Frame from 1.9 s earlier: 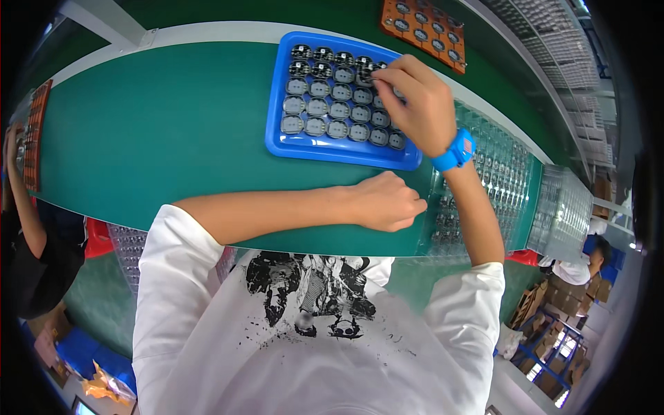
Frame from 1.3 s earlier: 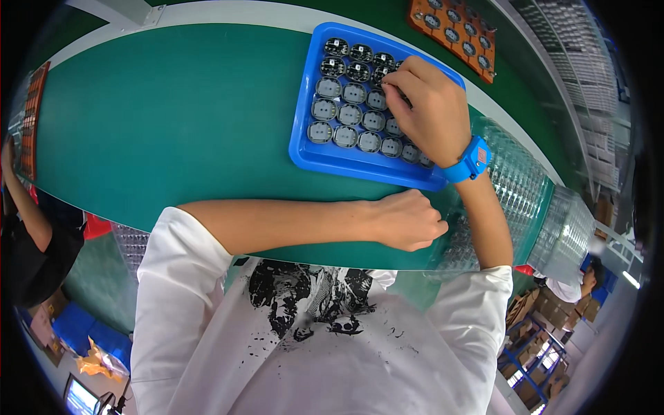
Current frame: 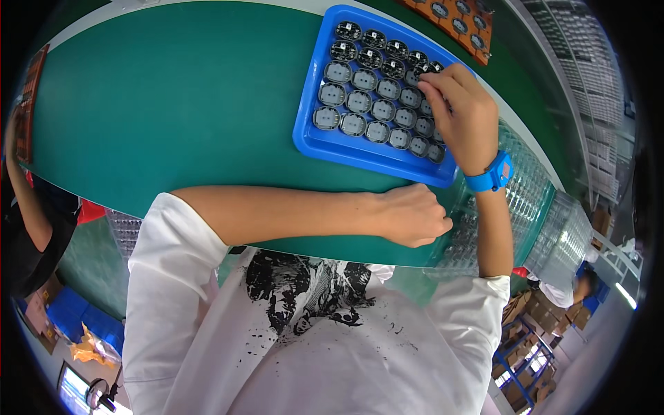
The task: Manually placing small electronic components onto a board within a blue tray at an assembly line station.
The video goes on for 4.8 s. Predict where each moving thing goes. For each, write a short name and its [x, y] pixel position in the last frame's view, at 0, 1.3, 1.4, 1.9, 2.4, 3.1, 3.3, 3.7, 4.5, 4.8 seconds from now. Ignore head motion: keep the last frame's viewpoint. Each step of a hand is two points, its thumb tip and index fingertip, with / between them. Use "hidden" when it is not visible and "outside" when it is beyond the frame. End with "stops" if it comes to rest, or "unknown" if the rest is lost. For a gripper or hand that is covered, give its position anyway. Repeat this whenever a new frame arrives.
orange fixture board with parts: [452, 19] [452, 19] [452, 19] [452, 19] [452, 19] [452, 19] outside outside [101, 122] [62, 132]
small round black circuit board: [423, 73] [413, 78] stops
left hand: [426, 233]/[423, 224] [427, 233]/[424, 224] [427, 233]/[423, 224] [423, 231]/[419, 224] [451, 151]/[461, 154] outside outside outside [86, 150]/[90, 135] [57, 151]/[63, 143]
right hand: [428, 84]/[429, 77] [420, 86]/[422, 82] [420, 88]/[423, 81] [423, 67]/[425, 64] [511, 110]/[519, 93] [524, 227]/[529, 216] [523, 235]/[528, 225] [526, 241]/[530, 232] [534, 170]/[534, 164] [530, 177]/[531, 172]

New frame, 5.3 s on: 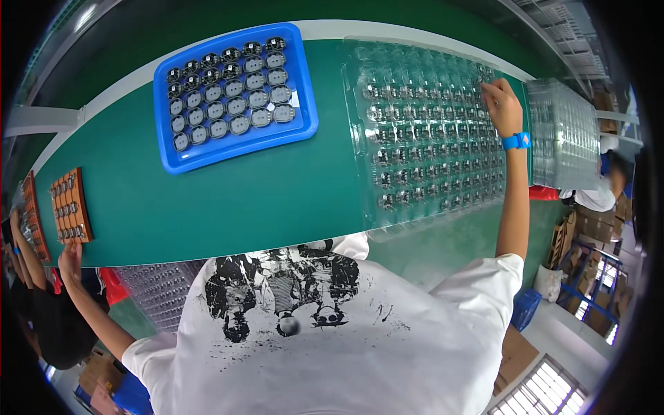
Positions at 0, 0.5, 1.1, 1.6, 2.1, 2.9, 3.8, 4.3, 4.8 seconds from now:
small round black circuit board: hidden [491, 81] [255, 52] [255, 63] [259, 65] [257, 65] [255, 64] [250, 67] [250, 67]
left hand: [68, 241]/[70, 237] [63, 250]/[71, 245] [121, 50]/[125, 40] [136, 39]/[143, 29] [138, 37]/[146, 28] [140, 35]/[149, 27] unknown
right hand: [484, 91]/[483, 83] [499, 87]/[497, 82] [281, 56]/[276, 51] [278, 65]/[274, 60] [281, 64]/[278, 59] [281, 66]/[276, 61] [278, 67]/[273, 60] [301, 54]/[300, 48] [305, 60]/[298, 53]

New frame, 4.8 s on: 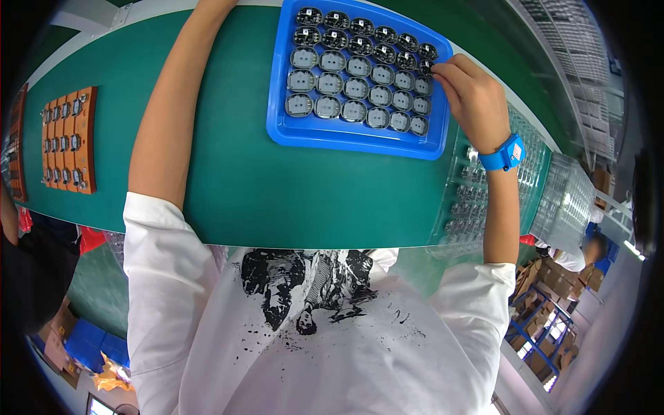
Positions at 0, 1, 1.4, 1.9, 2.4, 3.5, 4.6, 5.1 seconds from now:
small round black circuit board: hidden hidden hidden hidden hidden hidden [538, 139] [493, 87]
right hand: [441, 78]/[438, 69] [412, 72]/[413, 65] [417, 68]/[418, 62] [421, 67]/[419, 59] [414, 69]/[414, 62] [546, 162]/[547, 155] [539, 143]/[540, 138] [505, 105]/[503, 93]

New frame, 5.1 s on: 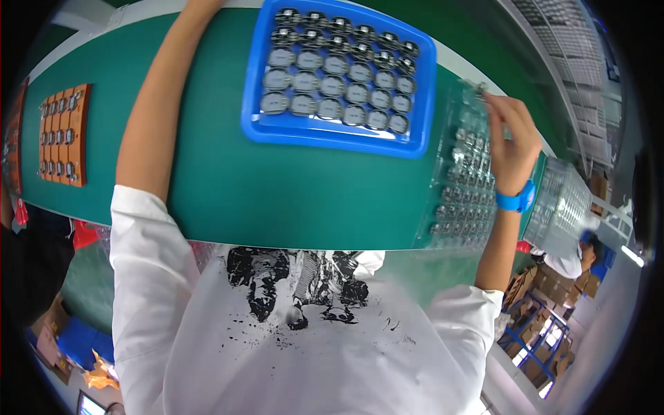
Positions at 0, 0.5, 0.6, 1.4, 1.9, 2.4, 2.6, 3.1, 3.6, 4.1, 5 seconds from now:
small round black circuit board: [480, 90] [301, 56] [301, 55] [295, 61] stops
small round black circuit board: hidden hidden hidden hidden hidden hidden hidden [365, 44] [363, 63] [360, 62] hidden
right hand: [493, 108]/[490, 95] [319, 65]/[315, 58] [320, 64]/[319, 57] [315, 70]/[314, 61] [311, 69]/[308, 61] [303, 63]/[304, 55] [305, 63]/[306, 57] [344, 49]/[338, 41] [341, 73]/[342, 68] [339, 75]/[344, 67] [305, 76]/[297, 71]

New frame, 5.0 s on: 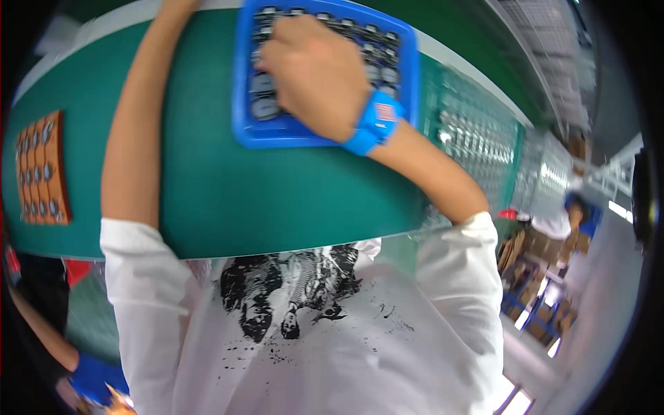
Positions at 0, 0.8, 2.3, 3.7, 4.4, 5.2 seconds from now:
right hand: [280, 69]/[272, 65] [287, 57]/[285, 55] [293, 60]/[285, 54] [510, 140]/[510, 130] [508, 135]/[508, 131] [509, 96]/[507, 87]

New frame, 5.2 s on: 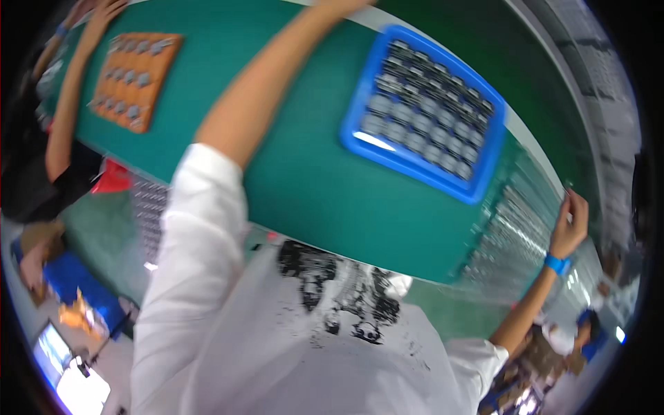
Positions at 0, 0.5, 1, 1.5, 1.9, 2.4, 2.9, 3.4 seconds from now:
small round black circuit board: [569, 187] [452, 114] [448, 114] [444, 114] [442, 114] stops
right hand: [567, 197]/[568, 188] [461, 127]/[459, 119] [454, 124]/[454, 122] [452, 128]/[455, 128] [452, 127]/[453, 119] [464, 138]/[465, 132] stops

